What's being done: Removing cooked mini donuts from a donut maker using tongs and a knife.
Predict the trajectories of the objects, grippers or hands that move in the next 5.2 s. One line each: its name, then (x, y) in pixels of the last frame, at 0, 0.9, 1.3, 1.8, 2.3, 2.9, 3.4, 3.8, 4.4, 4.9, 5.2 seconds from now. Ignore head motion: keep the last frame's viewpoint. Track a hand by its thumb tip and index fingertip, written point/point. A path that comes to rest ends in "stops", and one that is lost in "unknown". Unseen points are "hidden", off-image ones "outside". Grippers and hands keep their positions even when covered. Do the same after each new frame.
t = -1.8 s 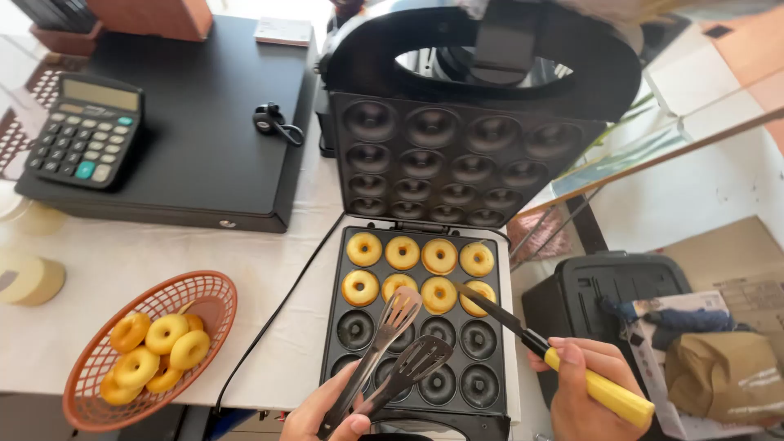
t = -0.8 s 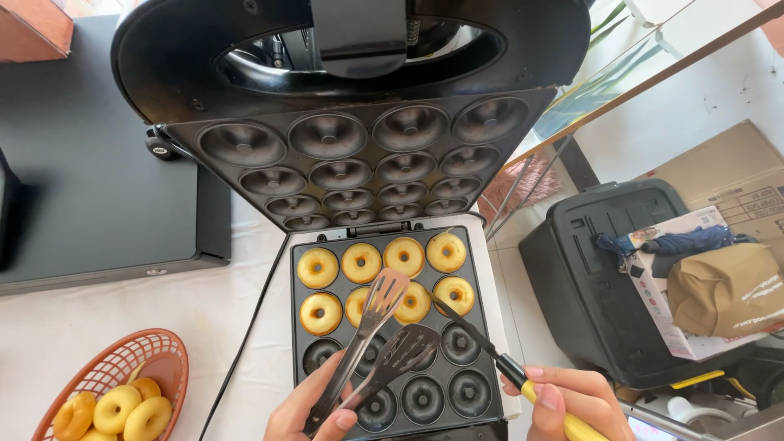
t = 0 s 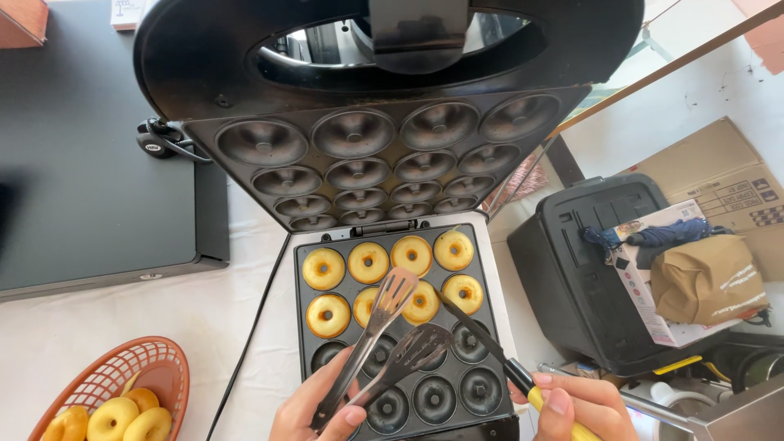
slotted metal tongs: (377, 352) (354, 349) (346, 356) (339, 355) (346, 356) (340, 359) (335, 360) (332, 362) (345, 359) (356, 365) (362, 368)
yellow-handled knife: (524, 380) (559, 331) (549, 319) (556, 313) (512, 330) (490, 315) (487, 315) (487, 319) (545, 310) (546, 306) (553, 311)
left hand: (362, 409)/(343, 354) (337, 407)/(325, 355) (333, 416)/(317, 364) (329, 414)/(312, 364) (333, 416)/(317, 365) (329, 422)/(313, 368) (324, 420)/(309, 368) (322, 423)/(308, 368) (334, 424)/(317, 368) (345, 429)/(325, 372) (350, 433)/(328, 374)
right hand: (559, 389)/(558, 398) (592, 310)/(579, 320) (574, 293)/(557, 304) (578, 288)/(567, 297) (502, 307)/(517, 328) (483, 286)/(500, 312) (477, 287)/(494, 311) (480, 290)/(494, 316) (556, 275)/(551, 296) (565, 273)/(559, 291) (569, 278)/(565, 295)

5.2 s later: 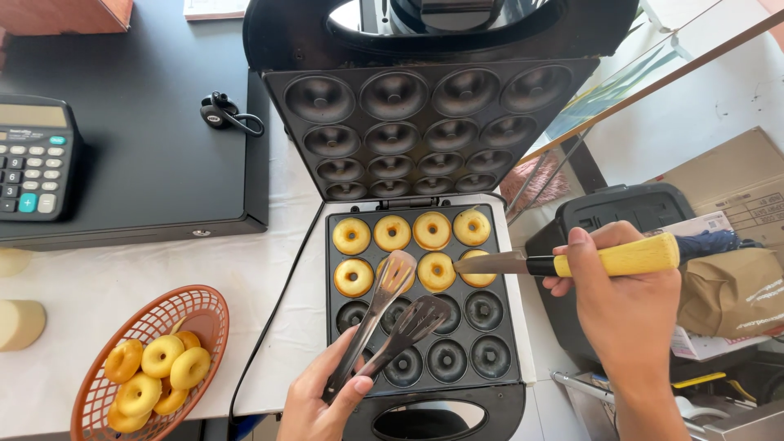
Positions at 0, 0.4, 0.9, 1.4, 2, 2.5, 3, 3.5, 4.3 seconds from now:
slotted metal tongs: (382, 326) (376, 327) (364, 329) (369, 335) (357, 334) (358, 339) (352, 338) (330, 323) (339, 315)
yellow-handled knife: (560, 265) (578, 286) (530, 298) (516, 288) (504, 285) (514, 278) (560, 233) (541, 221) (555, 226)
left hand: (370, 379)/(351, 331) (366, 379)/(346, 333) (355, 385)/(336, 336) (355, 385)/(343, 340) (342, 385)/(331, 337) (342, 391)/(334, 340) (339, 393)/(329, 340) (324, 373)/(306, 332) (334, 364)/(315, 320)
right hand: (575, 234)/(572, 251) (597, 256)/(590, 265) (545, 270)/(538, 284) (533, 258)/(525, 275) (514, 248)/(512, 266) (529, 242)/(524, 261) (597, 207)/(594, 212) (568, 197)/(566, 199) (577, 200)/(579, 220)

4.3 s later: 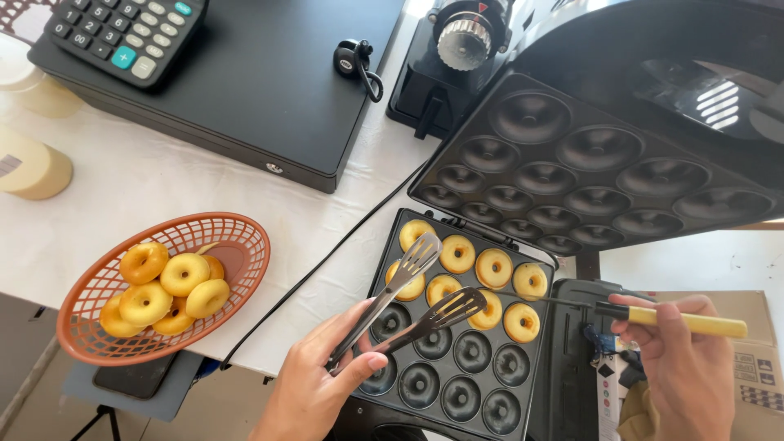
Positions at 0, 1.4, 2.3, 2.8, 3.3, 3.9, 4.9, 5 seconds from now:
slotted metal tongs: (403, 309) (413, 320) (436, 337) (426, 354) (423, 366) (425, 371) (417, 362) (413, 358)
yellow-handled knife: (631, 314) (628, 323) (617, 402) (595, 420) (584, 440) outside (586, 422) (573, 419)
left hand: (385, 357)/(372, 301) (396, 370)/(383, 307) (416, 383)/(405, 320) (401, 402)/(394, 336) (396, 420)/(387, 352) (399, 426)/(390, 356) (394, 416)/(381, 349) (392, 415)/(379, 348)
right hand: (669, 300)/(659, 319) (697, 324)/(676, 336) (668, 403)/(647, 408) (630, 425)/(616, 428) outside outside outside/(612, 432) outside/(601, 432)

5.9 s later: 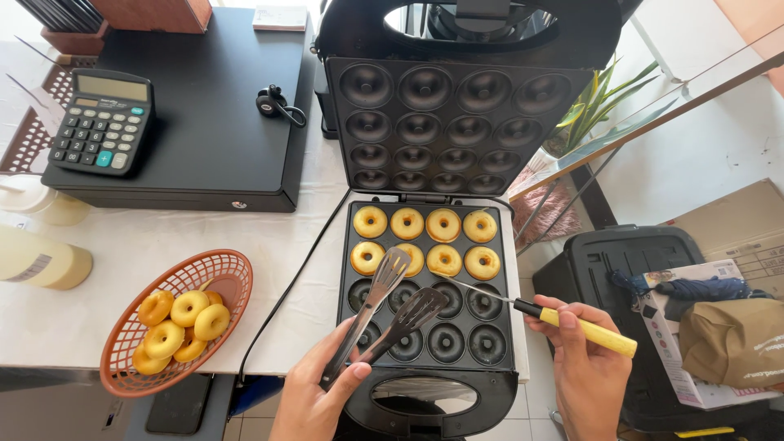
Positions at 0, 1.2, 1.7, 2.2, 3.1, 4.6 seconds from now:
slotted metal tongs: (377, 318) (374, 318) (383, 318) (368, 314) (403, 328) (423, 306)
yellow-handled knife: (535, 311) (538, 308) (537, 309) (538, 313) (536, 314) (561, 320)
left hand: (364, 364)/(349, 320) (366, 366)/(348, 321) (373, 366)/(355, 320) (360, 360)/(342, 318) (380, 356)/(390, 340) (401, 325)/(414, 350)
right hand: (569, 313)/(559, 306) (573, 308)/(569, 301) (572, 309)/(566, 303) (573, 316)/(568, 310) (571, 317)/(566, 310) (593, 328)/(589, 321)

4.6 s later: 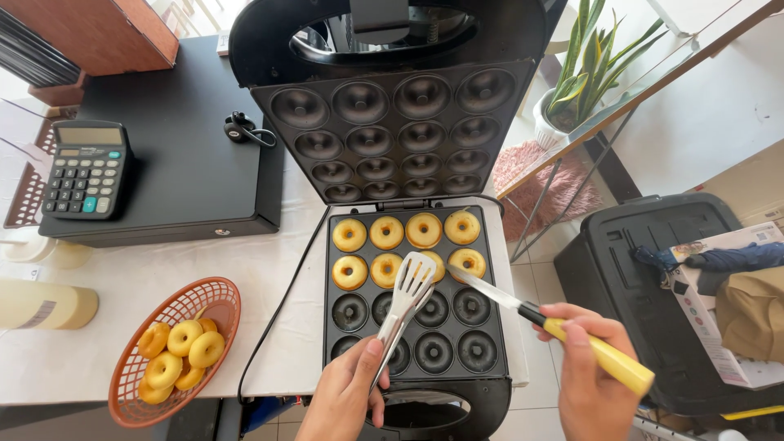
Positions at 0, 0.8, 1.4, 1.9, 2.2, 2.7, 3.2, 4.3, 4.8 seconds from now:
slotted metal tongs: (399, 316) (402, 313) (398, 313) (395, 313) (396, 314) (399, 314) (398, 314) (392, 298) (409, 297)
yellow-handled knife: (541, 321) (534, 328) (524, 323) (516, 313) (518, 312) (532, 317) (504, 314) (533, 298) (544, 310)
golden mini donut: (429, 266) (429, 266) (429, 266) (424, 259) (426, 262) (427, 264) (428, 266) (438, 258) (459, 261)
left hand: (374, 339)/(396, 361) (372, 335)/(396, 360) (371, 335)/(398, 354) (368, 335)/(398, 350) (368, 336)/(393, 360) (372, 337)/(399, 351) (374, 341)/(397, 339) (372, 327)/(378, 312) (387, 323)/(398, 306)
right hand: (575, 328)/(571, 320) (567, 338)/(572, 326) (550, 332)/(560, 320) (541, 323)/(544, 315) (541, 318)/(546, 312) (559, 321)/(561, 314) (517, 342)/(511, 323) (570, 314)/(559, 296) (583, 329)/(573, 311)

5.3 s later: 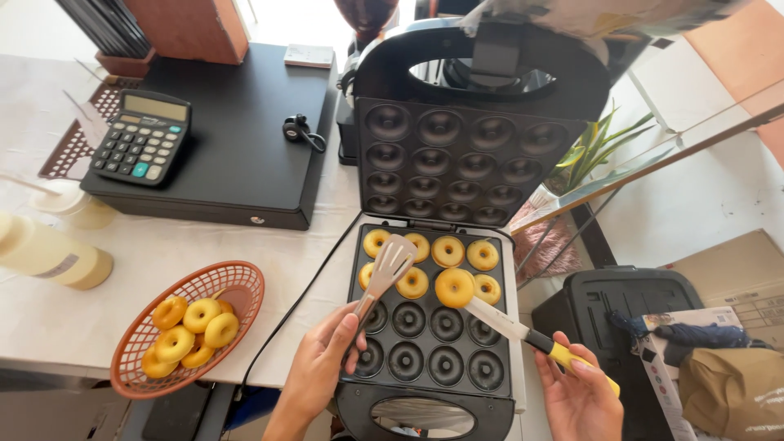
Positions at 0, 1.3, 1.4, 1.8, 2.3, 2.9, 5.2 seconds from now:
slotted metal tongs: (377, 284) (135, 351) (116, 356) (106, 376) (125, 382) (123, 386) hidden
yellow-handled knife: (540, 342) (364, 324) (344, 324) (285, 324) (285, 336) (254, 332) hidden
golden mini donut: (454, 288) (278, 317) (259, 325) (208, 322) (190, 333) (173, 327) hidden
left hand: (350, 317)/(369, 305) (91, 391)/(157, 367) (68, 398)/(138, 371) (63, 414)/(129, 380) (80, 424)/(138, 397) (80, 428)/(135, 400) unknown
right hand: (582, 363)/(575, 350) (400, 327)/(389, 314) (378, 324)/(367, 313) (315, 317)/(306, 311) (321, 330)/(313, 322) (292, 343)/(281, 326) unknown

